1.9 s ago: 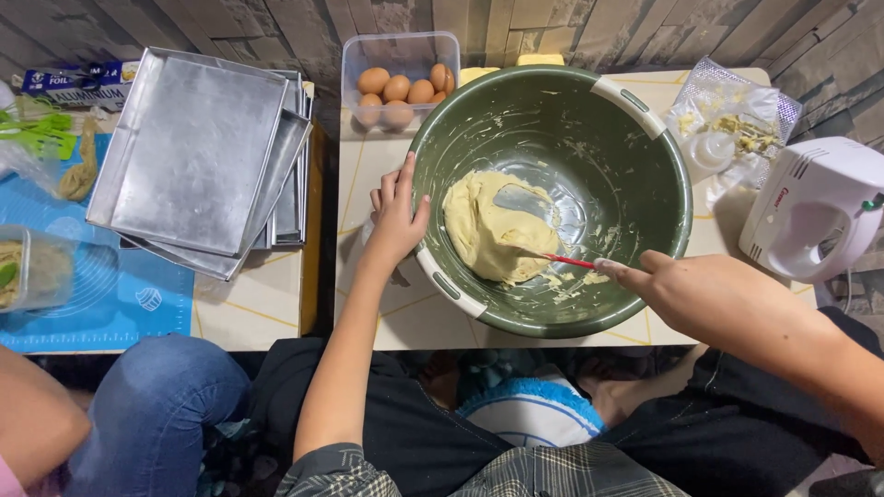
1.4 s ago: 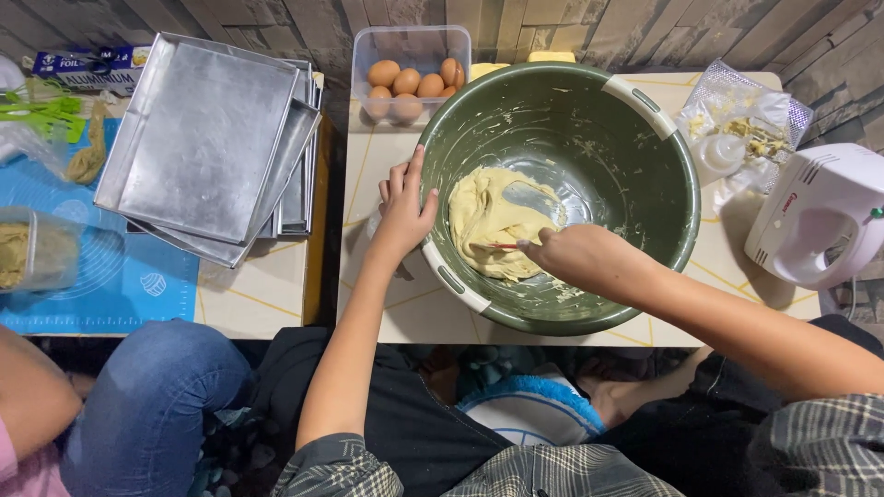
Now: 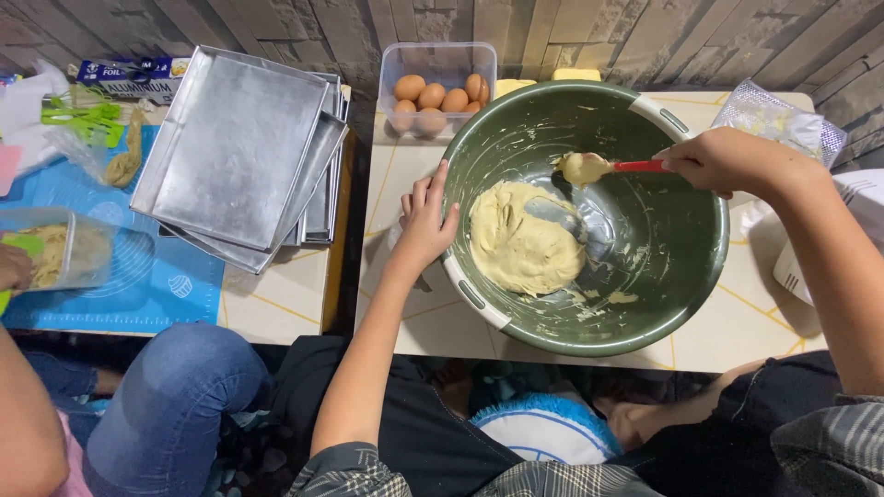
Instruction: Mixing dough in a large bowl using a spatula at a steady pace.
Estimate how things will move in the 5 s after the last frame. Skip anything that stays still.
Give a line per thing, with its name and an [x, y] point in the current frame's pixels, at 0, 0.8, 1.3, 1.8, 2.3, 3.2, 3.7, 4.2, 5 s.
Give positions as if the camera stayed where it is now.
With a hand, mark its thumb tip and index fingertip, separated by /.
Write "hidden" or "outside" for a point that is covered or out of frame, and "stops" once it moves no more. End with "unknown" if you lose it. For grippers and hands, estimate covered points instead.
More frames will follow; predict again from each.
red spatula: [619, 167] [597, 180] [550, 163] [516, 183] [487, 206] [584, 243] [631, 217] [619, 239] [570, 242]
right hand: [680, 165]/[659, 169] [648, 175]/[635, 174] [575, 150]/[578, 146] [534, 154]/[541, 153] [488, 176]/[492, 174] [633, 251]/[635, 252] [709, 218]/[685, 213] [719, 238]/[696, 247] [642, 258]/[608, 246]

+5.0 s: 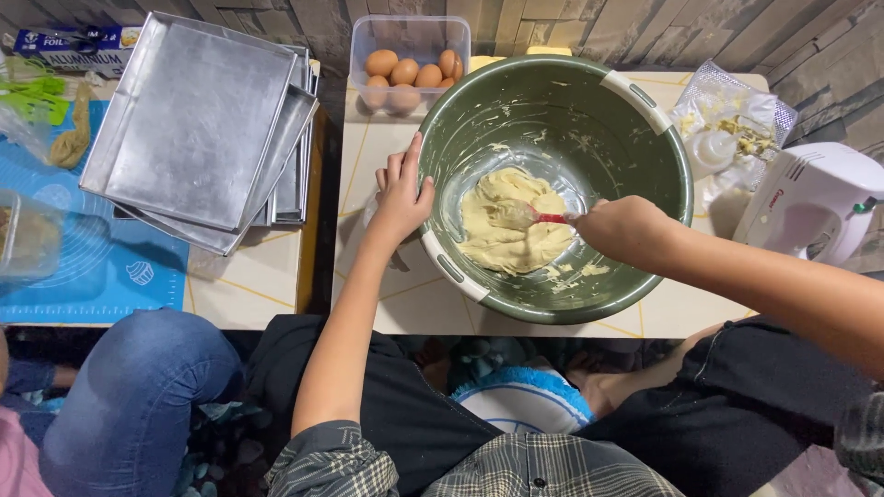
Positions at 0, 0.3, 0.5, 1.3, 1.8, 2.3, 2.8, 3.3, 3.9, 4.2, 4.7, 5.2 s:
red spatula: [544, 217] [597, 210] [626, 201] [528, 202] [520, 243] [569, 254] [630, 220] [584, 212] [545, 217] [529, 218] [531, 243] [594, 232]
right hand: [613, 230]/[581, 221] [674, 211]/[627, 203] [698, 208]/[698, 204] [584, 231]/[572, 221] [581, 270]/[551, 245] [643, 271]/[623, 259] [708, 247]/[690, 237] [665, 263]/[624, 226] [589, 258]/[571, 231] [573, 258]/[554, 231] [588, 282]/[562, 255] [692, 286]/[651, 248]

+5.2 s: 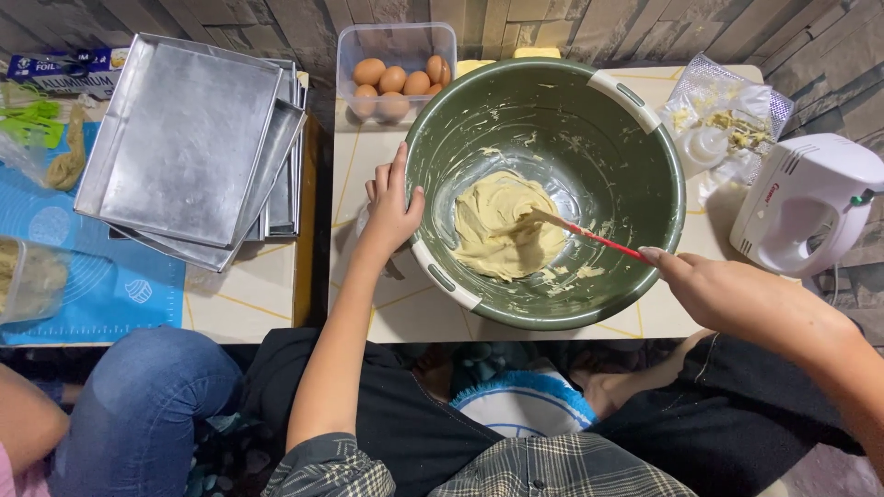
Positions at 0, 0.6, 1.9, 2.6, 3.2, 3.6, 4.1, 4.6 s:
red spatula: [588, 235] [527, 262] [486, 249] [496, 183] [597, 209] [515, 226] [575, 221] [616, 187]
right hand: [689, 286]/[647, 248] [594, 295]/[560, 270] [554, 262]/[526, 255] [543, 178]/[529, 182] [665, 218]/[633, 206] [588, 243]/[545, 229] [640, 233]/[622, 229] [672, 199]/[661, 197]

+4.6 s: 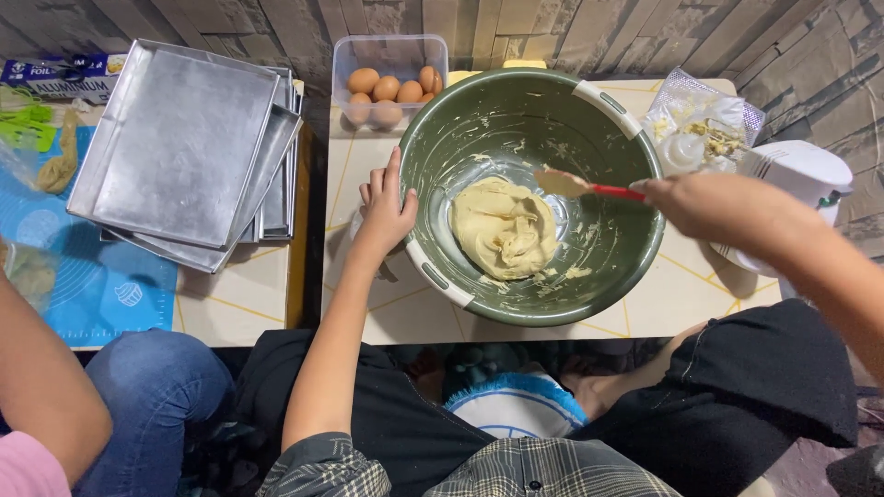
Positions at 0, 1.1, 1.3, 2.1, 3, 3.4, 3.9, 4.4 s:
red spatula: [602, 189] [557, 256] [545, 249] [544, 185] [521, 238] [560, 248] [604, 205] [554, 244]
right hand: [655, 200]/[644, 199] [651, 272]/[610, 261] [616, 253]/[571, 244] [587, 186]/[580, 178] [567, 267]/[552, 253] [662, 265]/[597, 243] [661, 219]/[669, 218] [605, 271]/[592, 258]

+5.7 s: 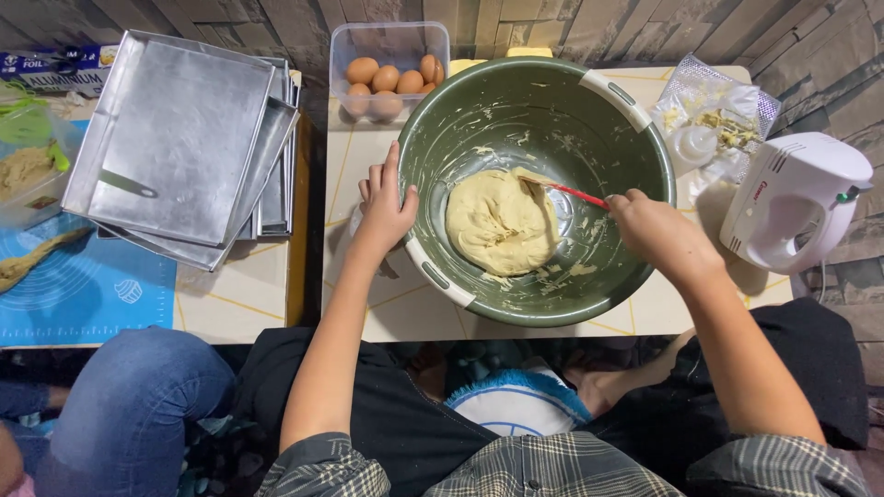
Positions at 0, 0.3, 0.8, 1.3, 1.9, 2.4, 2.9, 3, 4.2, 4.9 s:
red spatula: [570, 191] [532, 205] [526, 242] [586, 256] [606, 222] [550, 231] [576, 213] [566, 203] [556, 275] [482, 229]
right hand: [631, 216]/[617, 205] [584, 238]/[569, 223] [596, 288]/[581, 280] [711, 314]/[632, 259] [697, 250]/[643, 221] [619, 264]/[585, 238] [635, 229]/[623, 225] [632, 230]/[617, 226] [605, 283]/[607, 283] [521, 237]/[509, 232]

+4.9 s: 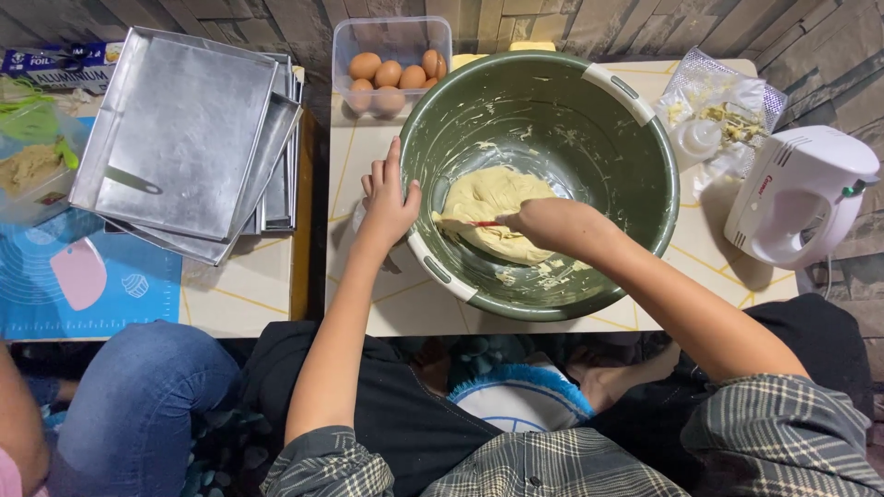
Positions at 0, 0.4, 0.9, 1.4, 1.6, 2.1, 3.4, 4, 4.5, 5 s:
red spatula: [482, 224] [505, 190] [564, 188] [564, 189] [570, 174] [502, 203] [580, 198] [545, 230] [572, 220] [609, 234]
right hand: [521, 231]/[510, 226] [537, 189]/[533, 189] [621, 186]/[605, 188] [612, 203]/[604, 197] [622, 209]/[603, 174] [543, 231]/[533, 211] [660, 224]/[626, 203] [614, 249]/[567, 234] [669, 230]/[607, 211] [682, 232]/[650, 233]

